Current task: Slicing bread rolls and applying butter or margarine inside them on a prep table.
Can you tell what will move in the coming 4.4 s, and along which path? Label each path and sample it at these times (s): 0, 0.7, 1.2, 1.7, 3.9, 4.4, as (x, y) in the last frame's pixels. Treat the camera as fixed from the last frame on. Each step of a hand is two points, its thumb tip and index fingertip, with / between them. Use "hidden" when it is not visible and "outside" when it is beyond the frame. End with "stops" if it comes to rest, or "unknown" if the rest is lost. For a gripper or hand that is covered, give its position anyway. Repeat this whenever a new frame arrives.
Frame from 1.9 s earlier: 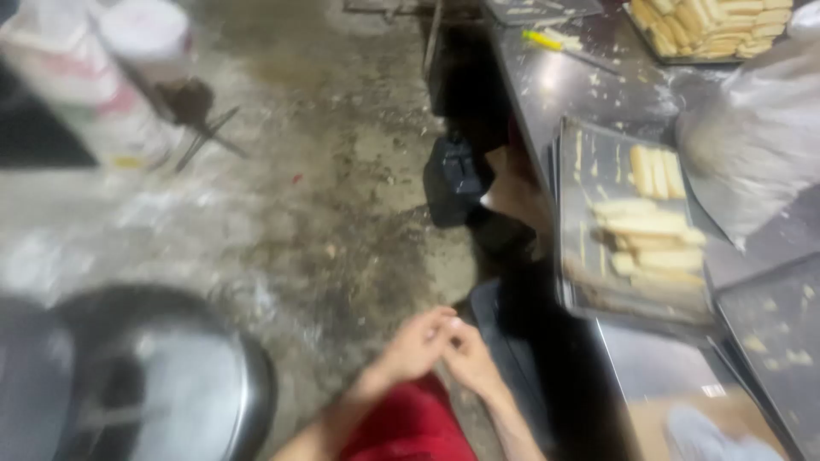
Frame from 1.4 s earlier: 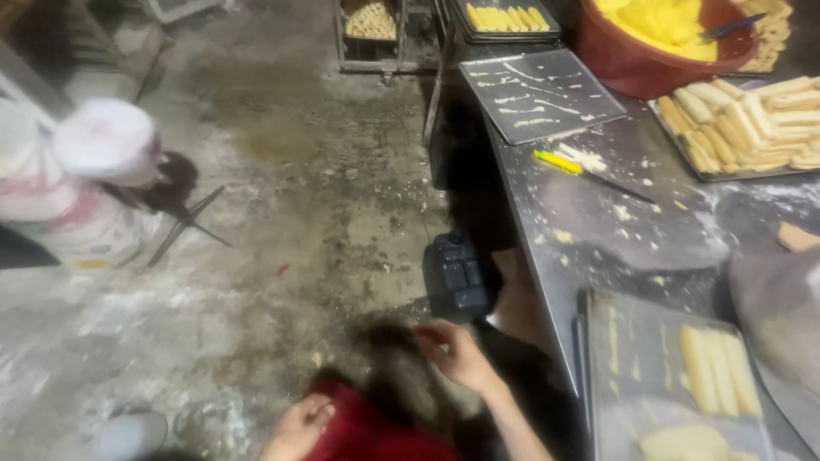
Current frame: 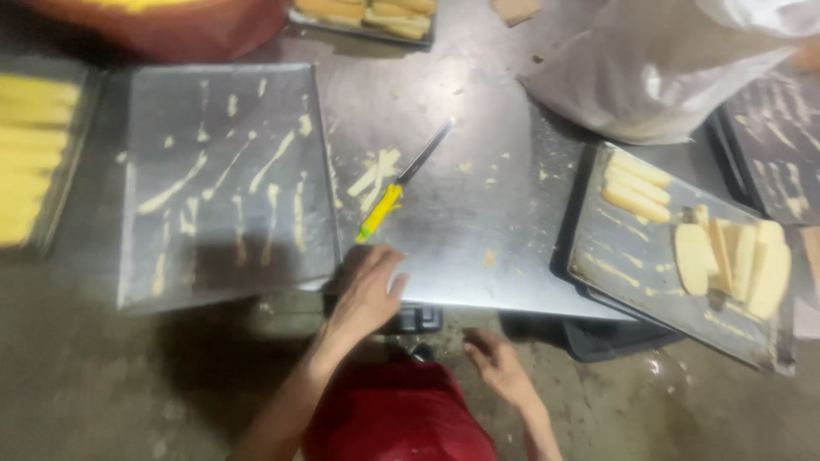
yellow-handled knife: (401, 183) (420, 193) (405, 188) (343, 209) (588, 303) (585, 243)
empty metal tray with margarine smears: (227, 183) (227, 183) (227, 183) (227, 183) outside outside
left hand: (405, 277)/(401, 257) (395, 247)/(395, 214) (381, 225)/(377, 204) (344, 257)/(346, 253) (590, 321)/(569, 320) (593, 293)/(571, 281)
right hand: (466, 347)/(468, 333) (566, 270)/(565, 257) (454, 230)/(449, 218) (437, 236)/(440, 214) outside outside

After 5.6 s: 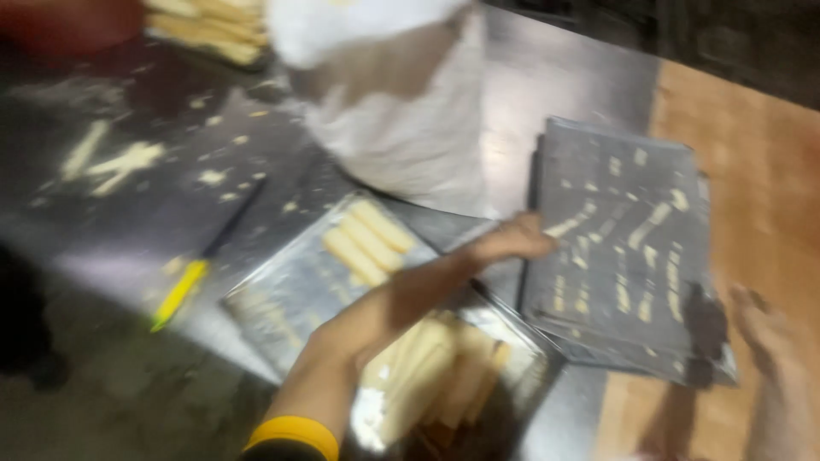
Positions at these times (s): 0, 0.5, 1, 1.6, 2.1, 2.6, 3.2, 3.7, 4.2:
empty metal tray with margarine smears: (621, 243) (576, 238) stops
left hand: (557, 245)/(539, 239) (178, 308)/(223, 285) outside outside outside outside outside unknown
right hand: (731, 311)/(744, 310) (527, 285)/(525, 270) unknown

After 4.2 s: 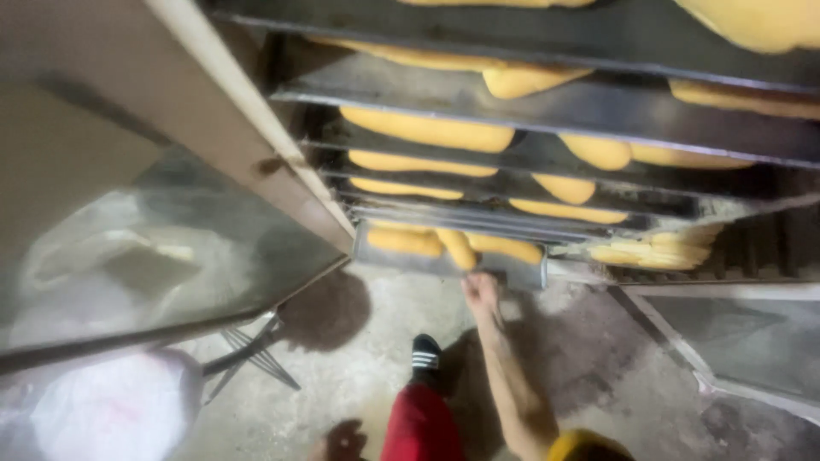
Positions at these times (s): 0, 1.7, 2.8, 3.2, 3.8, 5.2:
metal tray of golden rolls: (448, 250) outside outside outside stops
left hand: (362, 432)/(355, 421) outside outside unknown
right hand: (480, 275)/(480, 277) outside unknown

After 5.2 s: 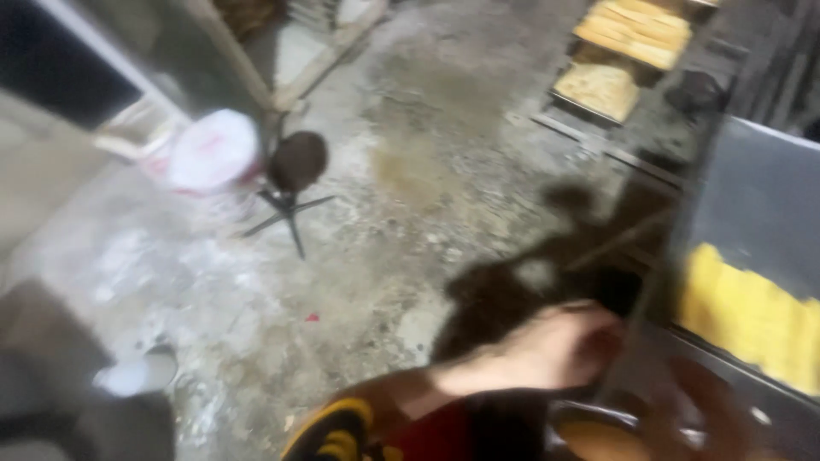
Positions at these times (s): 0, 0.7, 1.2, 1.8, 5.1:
left hand: (607, 357)/(620, 334) (391, 309)/(400, 296) (386, 193)/(394, 182) (359, 174)/(363, 163) outside

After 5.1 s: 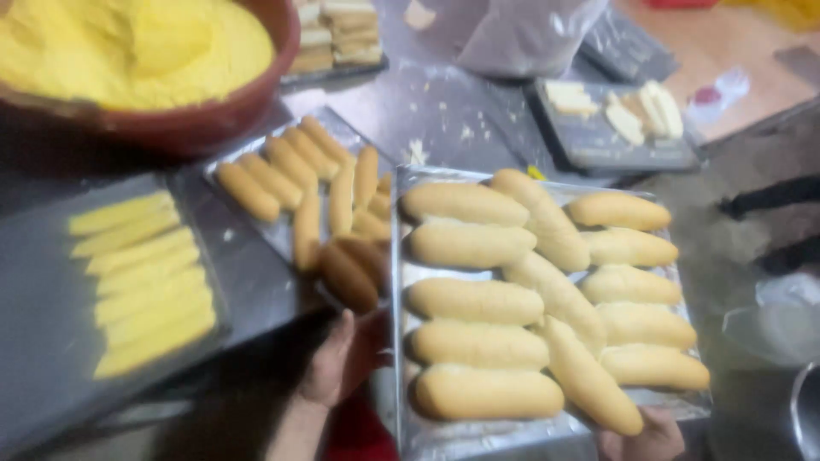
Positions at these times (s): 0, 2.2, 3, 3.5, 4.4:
yellow-handled knife: (528, 164) (528, 164) (485, 166) (354, 184) (343, 164)
left hand: (345, 313)/(398, 311) (427, 64)/(433, 72) (343, 204)/(349, 199) (386, 217)/(365, 203) (357, 188)/(331, 166)

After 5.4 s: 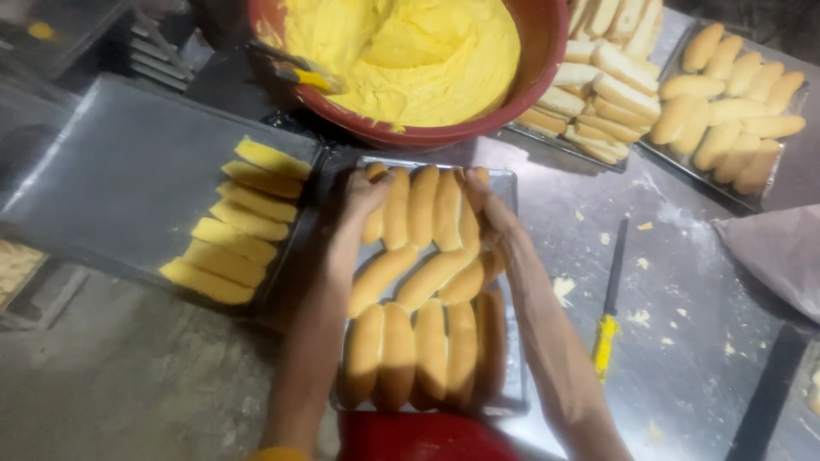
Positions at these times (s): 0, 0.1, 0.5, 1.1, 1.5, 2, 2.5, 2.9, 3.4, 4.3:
golden bread roll: (373, 205) (380, 203) (377, 218) (365, 236) (354, 247) (409, 272) (362, 226) (379, 219) (379, 219) hidden
golden bread roll: (397, 207) (402, 206) (405, 221) (405, 242) (395, 244) (448, 279) (468, 240) (410, 199) (410, 199) hidden
golden bread roll: (423, 206) (427, 205) (436, 223) (460, 233) (483, 217) (494, 206) (494, 206) (491, 211) (480, 240) (401, 262)
golden bread roll: (448, 209) (452, 207) (468, 227) (497, 240) (511, 231) (524, 221) (524, 221) (516, 217) (505, 232) (438, 225)
golden bread roll: (474, 209) (478, 205) (500, 230) (534, 245) (538, 242) (541, 231) (541, 231) (540, 223) (537, 232) (524, 233)
left hand: (390, 173)/(374, 170) (398, 167)/(385, 166) (399, 223)/(397, 197) (391, 235)/(377, 206) (368, 234)/(355, 207) (424, 268)/(423, 242) (363, 189)/(347, 168) (483, 196)/(468, 169) (471, 215)/(462, 191) (409, 198)/(396, 179)
right hand: (468, 173)/(457, 192) (463, 179)/(455, 186) (475, 244)/(476, 221) (538, 225)/(540, 203) (544, 213)/(558, 202) (436, 277)/(438, 239) (496, 193)/(489, 187) (524, 205)/(537, 202) (540, 213)/(539, 199) (566, 183)/(548, 192)

